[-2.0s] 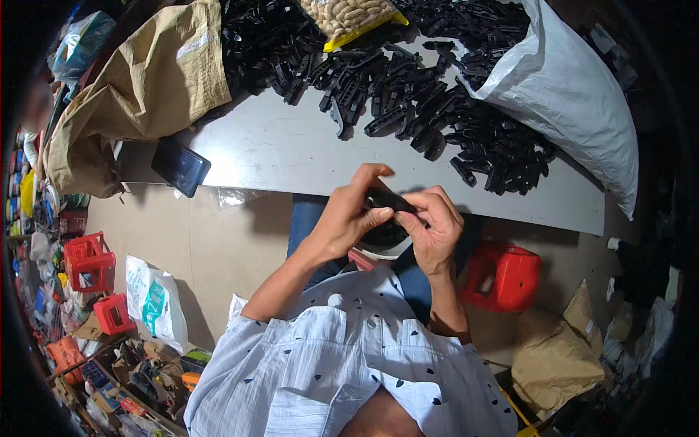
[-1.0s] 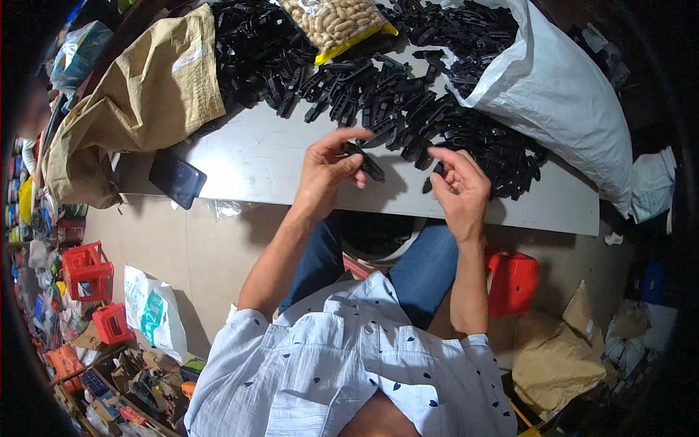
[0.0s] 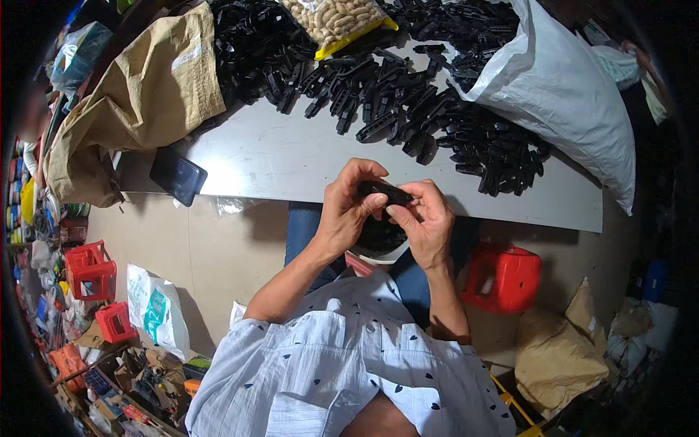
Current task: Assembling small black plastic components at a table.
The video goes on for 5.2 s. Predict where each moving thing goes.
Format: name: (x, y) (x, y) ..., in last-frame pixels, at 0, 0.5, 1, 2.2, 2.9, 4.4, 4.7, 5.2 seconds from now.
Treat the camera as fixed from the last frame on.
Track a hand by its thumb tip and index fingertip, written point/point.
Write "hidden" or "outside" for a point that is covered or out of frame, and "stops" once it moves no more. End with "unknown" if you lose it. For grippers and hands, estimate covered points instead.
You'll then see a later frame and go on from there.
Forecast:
long black plastic clip body: (378, 191) (391, 231) hidden hidden hidden hidden hidden hidden
short black plastic clip lever: (398, 196) (398, 233) hidden hidden hidden hidden hidden hidden
long black plastic clip body: (377, 128) (377, 128) (378, 130) (391, 190) hidden hidden hidden hidden
short black plastic clip lever: (470, 168) (470, 168) (461, 167) (419, 196) hidden hidden hidden hidden
long black plastic clip body: hidden hidden hidden hidden hidden (386, 174) (389, 184) (387, 206)
short black plastic clip lever: hidden hidden hidden hidden hidden (411, 180) (409, 187) (400, 211)
left hand: (388, 195)/(383, 179) (383, 173)/(376, 144) (374, 140)/(372, 126) (399, 193)/(395, 183) (363, 165)/(369, 153) (397, 170)/(396, 172) (397, 189)/(389, 184) (383, 209)/(371, 192)
right hand: (389, 206)/(400, 191) (385, 233)/(394, 224) (472, 171)/(470, 169) (399, 201)/(410, 181) (381, 245)/(385, 235) (406, 180)/(408, 175) (401, 193)/(412, 183) (380, 215)/(397, 207)

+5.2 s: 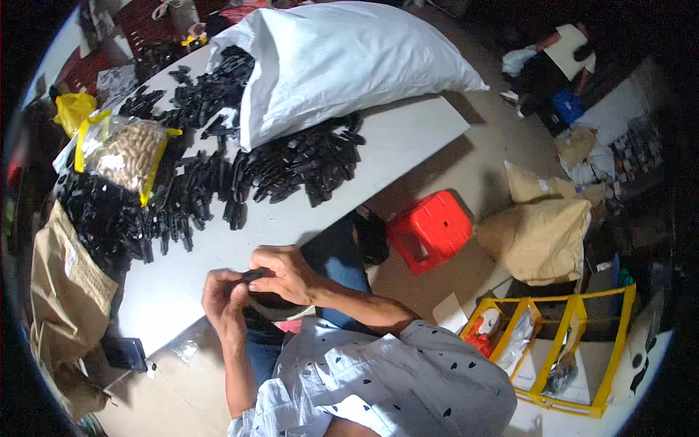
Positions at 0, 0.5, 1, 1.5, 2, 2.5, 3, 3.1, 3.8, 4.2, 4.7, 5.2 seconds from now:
long black plastic clip body: hidden (187, 229) (196, 237) (201, 235) (227, 246) (230, 260) (231, 272) (232, 277) hidden hidden hidden hidden
short black plastic clip lever: hidden hidden (244, 219) (254, 224) (242, 233) (248, 249) (245, 261) (248, 265) hidden hidden hidden hidden
long black plastic clip body: hidden hidden hidden hidden hidden hidden hidden hidden (223, 212) (220, 232) (222, 254) (231, 244)
short black plastic clip lever: hidden hidden hidden hidden hidden hidden hidden hidden hidden (237, 209) (245, 214) (253, 220)
left hand: (243, 284)/(234, 276) (195, 238)/(184, 236) (201, 247)/(189, 243) (214, 245)/(198, 235) (221, 236)/(227, 237) (238, 254)/(238, 252) (236, 269)/(229, 268) (241, 273)/(232, 269) (224, 225)/(217, 218) (219, 236)/(219, 224) (234, 246)/(233, 245) (235, 246)/(233, 240)
right hand: (253, 286)/(260, 271) (270, 285)/(271, 281) (249, 218)/(245, 212) (252, 225)/(239, 210) (246, 244)/(234, 227) (244, 259)/(241, 249) (247, 273)/(244, 253) (249, 275)/(250, 258) (268, 191)/(266, 190) (241, 210)/(231, 205) (237, 248)/(237, 244) (252, 233)/(242, 219)

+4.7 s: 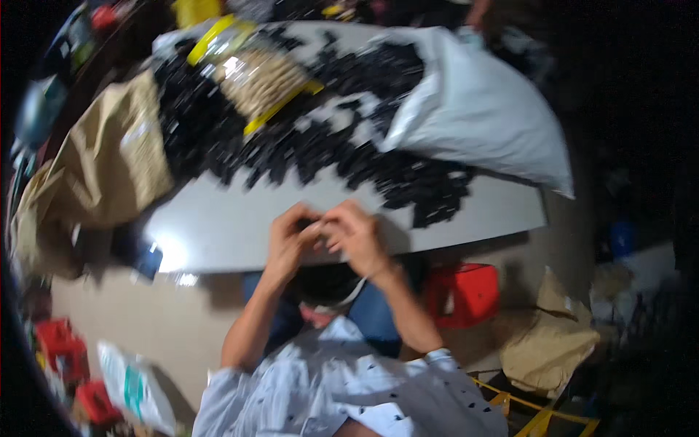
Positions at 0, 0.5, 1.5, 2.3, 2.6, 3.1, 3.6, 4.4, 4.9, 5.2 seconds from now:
long black plastic clip body: (309, 223) (324, 220) (319, 247) (313, 260) (314, 259) (317, 267) (317, 256) (310, 242) (316, 244) (328, 243)
short black plastic clip lever: (355, 202) (360, 211) (339, 243) (339, 258) (337, 258) (340, 268) (336, 259) (345, 245) (343, 249) (343, 254)
left hand: (325, 223)/(324, 221) (327, 223)/(327, 216) (334, 248)/(331, 242) (331, 263)/(320, 256) (327, 262)/(315, 251) (331, 274)/(322, 258) (332, 265)/(327, 249) (325, 247)/(318, 241) (314, 238)/(323, 235) (324, 244)/(328, 237)
right hand: (328, 226)/(330, 222) (352, 221)/(350, 204) (342, 244)/(345, 238) (333, 268)/(338, 250) (333, 267)/(339, 252) (333, 275)/(339, 258) (336, 266)/(340, 248) (347, 253)/(351, 237) (344, 259)/(346, 243) (342, 260)/(344, 244)

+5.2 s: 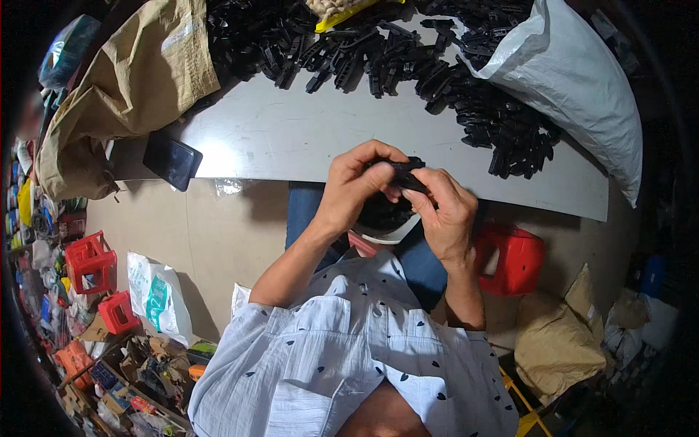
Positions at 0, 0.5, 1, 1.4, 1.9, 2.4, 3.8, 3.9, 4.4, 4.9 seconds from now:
long black plastic clip body: (398, 167) (398, 174) (393, 187) (384, 192) hidden hidden hidden hidden hidden hidden
long black plastic clip body: hidden hidden hidden hidden hidden hidden (401, 125) (401, 132) (392, 160) (396, 172)
short black plastic clip lever: hidden hidden hidden hidden hidden hidden (460, 132) (451, 147) (422, 169) (418, 179)
left hand: (393, 168)/(400, 160) (404, 194)/(403, 173) (406, 201)/(403, 186) (401, 200)/(389, 187) (400, 120)/(402, 86) (405, 118)/(419, 95) (416, 138)/(406, 122) (415, 143)/(404, 127) (410, 171)/(408, 156) (405, 185)/(406, 163)
right hand: (409, 190)/(416, 173) (408, 192)/(423, 183) (410, 200)/(425, 192) (403, 203)/(415, 181) (400, 211)/(404, 206) (437, 130)/(436, 101) (449, 135)/(454, 124) (448, 149)/(451, 135) (421, 174)/(426, 163) (414, 188)/(428, 181)

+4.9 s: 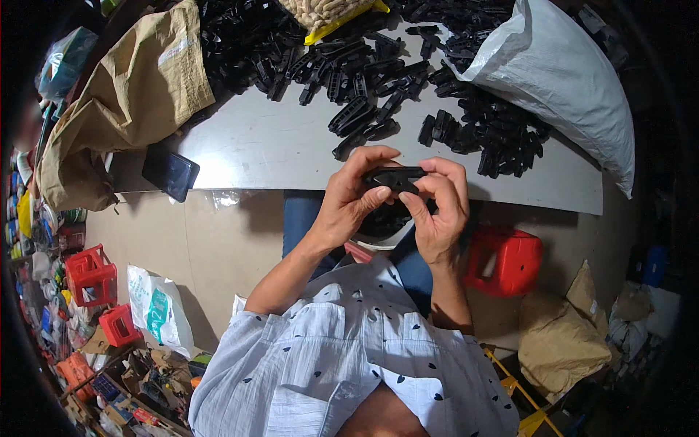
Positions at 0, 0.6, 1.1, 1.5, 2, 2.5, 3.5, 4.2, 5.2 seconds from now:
long black plastic clip body: (384, 177) (380, 197) hidden hidden hidden hidden hidden hidden hidden
short black plastic clip lever: (406, 182) (403, 201) hidden hidden hidden hidden hidden hidden hidden
long black plastic clip body: (351, 143) (351, 143) (355, 137) (343, 142) (360, 150) (361, 165) (378, 169) (375, 193) hidden
short black plastic clip lever: (383, 131) (383, 131) (383, 131) (380, 135) (394, 142) (384, 169) (390, 177) (394, 197) hidden
short black plastic clip lever: (427, 130) (427, 130) (427, 130) (427, 130) (427, 130) (427, 130) (427, 130) (427, 130) (413, 132)
left hand: (394, 188)/(394, 167) (392, 203)/(390, 191) (351, 150)/(348, 133) (350, 146)/(346, 137) (362, 148)/(367, 140) (376, 166)/(383, 154) (388, 184)/(379, 170) (382, 198)/(375, 178) (348, 134)/(347, 115)
right hand: (403, 192)/(417, 184) (394, 209)/(409, 189) (420, 159)/(425, 157) (394, 141)/(392, 123) (397, 149)/(397, 127) (377, 175)/(386, 155) (390, 182)/(403, 173) (387, 205)/(399, 195) (418, 141)/(427, 136)

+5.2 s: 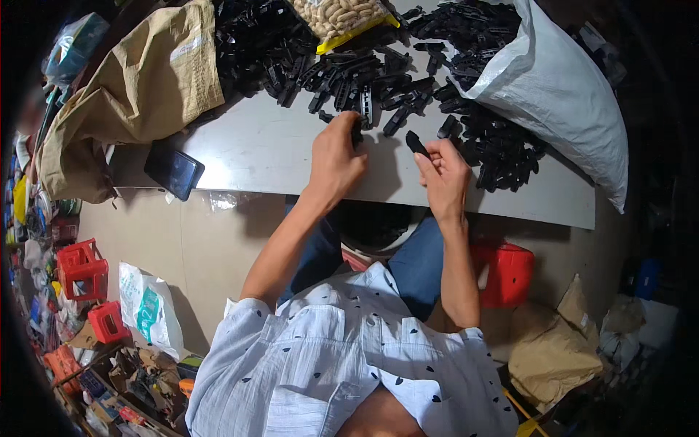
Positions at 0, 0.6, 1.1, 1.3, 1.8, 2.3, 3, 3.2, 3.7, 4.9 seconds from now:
long black plastic clip body: (357, 132) (380, 165) (392, 179) (400, 176) (401, 186) (390, 187) (382, 223) hidden hidden hidden
short black plastic clip lever: (417, 145) (402, 176) (411, 190) (400, 192) (407, 192) (406, 192) (394, 225) hidden hidden hidden
long black plastic clip body: (331, 118) (331, 118) (331, 118) (331, 118) (331, 118) (331, 118) (331, 118) (343, 129) (362, 140) (377, 154)
short black plastic clip lever: hidden (446, 128) (446, 128) (446, 128) (446, 128) (446, 128) (446, 128) (446, 128) (436, 124) (413, 126)
left hand: (354, 144)/(354, 125) (390, 179)/(393, 163) (393, 184)/(391, 177) (399, 202)/(392, 181) (403, 206)/(405, 180) (396, 198)/(392, 185) (372, 174)/(367, 135) (333, 139)/(339, 116) (362, 146)/(362, 144) (370, 141)/(382, 150)
right hand: (421, 154)/(429, 150) (401, 184)/(407, 169) (401, 198)/(409, 182) (403, 199)/(411, 185) (406, 203)/(417, 191) (397, 201)/(409, 178) (388, 231)/(398, 223) (405, 210)/(407, 202) (446, 130)/(447, 118) (424, 138)/(429, 125)

